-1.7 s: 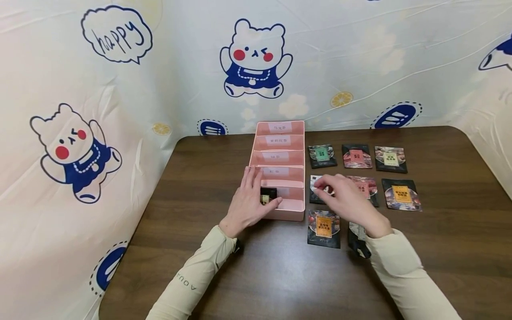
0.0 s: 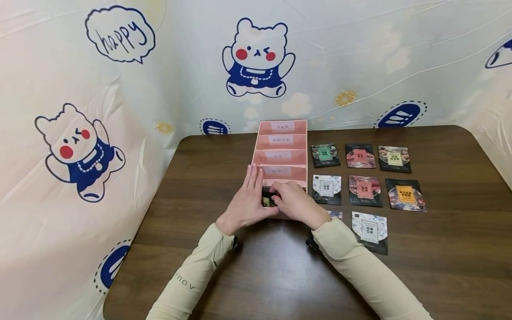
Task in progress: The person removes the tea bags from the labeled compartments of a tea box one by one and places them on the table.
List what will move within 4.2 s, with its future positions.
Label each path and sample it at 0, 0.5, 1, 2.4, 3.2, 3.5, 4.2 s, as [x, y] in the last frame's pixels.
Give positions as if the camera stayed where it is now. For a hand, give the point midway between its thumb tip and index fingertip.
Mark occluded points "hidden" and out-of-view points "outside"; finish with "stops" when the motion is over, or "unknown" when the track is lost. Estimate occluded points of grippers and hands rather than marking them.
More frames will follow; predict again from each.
black tea bag with pale yellow label: [268, 198] [270, 198] [281, 197] [351, 176] [395, 195] [410, 199] [423, 216]
right hand: [264, 196] [268, 195] [281, 187] [359, 163] [406, 182] [420, 188] [433, 201]

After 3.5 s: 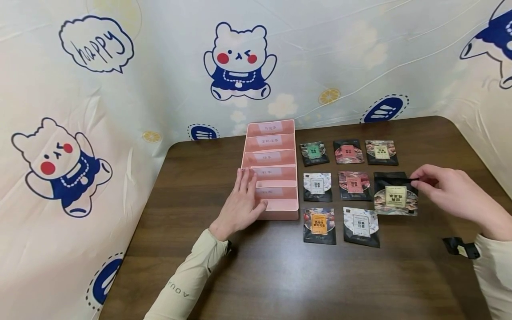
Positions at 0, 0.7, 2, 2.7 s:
black tea bag with pale yellow label: [396, 194] [410, 209] [414, 230] [412, 233]
right hand: [405, 182] [419, 194] [418, 214] [417, 219]

